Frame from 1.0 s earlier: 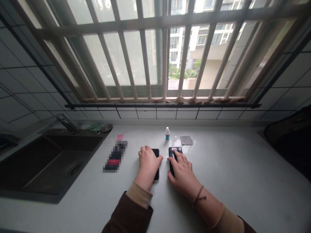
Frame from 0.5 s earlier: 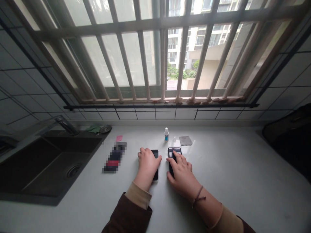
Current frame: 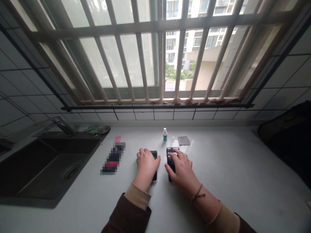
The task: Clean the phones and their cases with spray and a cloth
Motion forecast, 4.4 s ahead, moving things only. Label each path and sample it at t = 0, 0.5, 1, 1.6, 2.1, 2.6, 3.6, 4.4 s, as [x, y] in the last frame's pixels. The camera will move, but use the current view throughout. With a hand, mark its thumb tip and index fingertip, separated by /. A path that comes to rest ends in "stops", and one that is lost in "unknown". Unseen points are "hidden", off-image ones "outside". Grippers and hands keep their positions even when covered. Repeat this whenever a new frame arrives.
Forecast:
small spray bottle with blue label: [165, 135] [165, 135] [155, 145] [156, 146] [159, 146] [159, 148] [159, 134] [152, 137]
small clear bottle cap: [173, 138] hidden hidden [173, 140] [162, 138] [160, 142] [159, 128] [151, 131]
left hand: [158, 156]/[148, 153] [156, 150]/[149, 145] [157, 147]/[153, 140] [157, 148]/[157, 147] [160, 148]/[159, 147] [161, 149]/[160, 148] [157, 150]/[151, 145] [156, 155]/[150, 151]
right hand: [168, 164]/[168, 155] [165, 133]/[167, 128] [156, 137]/[156, 137] [172, 140]/[172, 139] [161, 139]/[163, 136] [160, 145]/[159, 140] [158, 139]/[158, 135] [152, 141]/[152, 134]

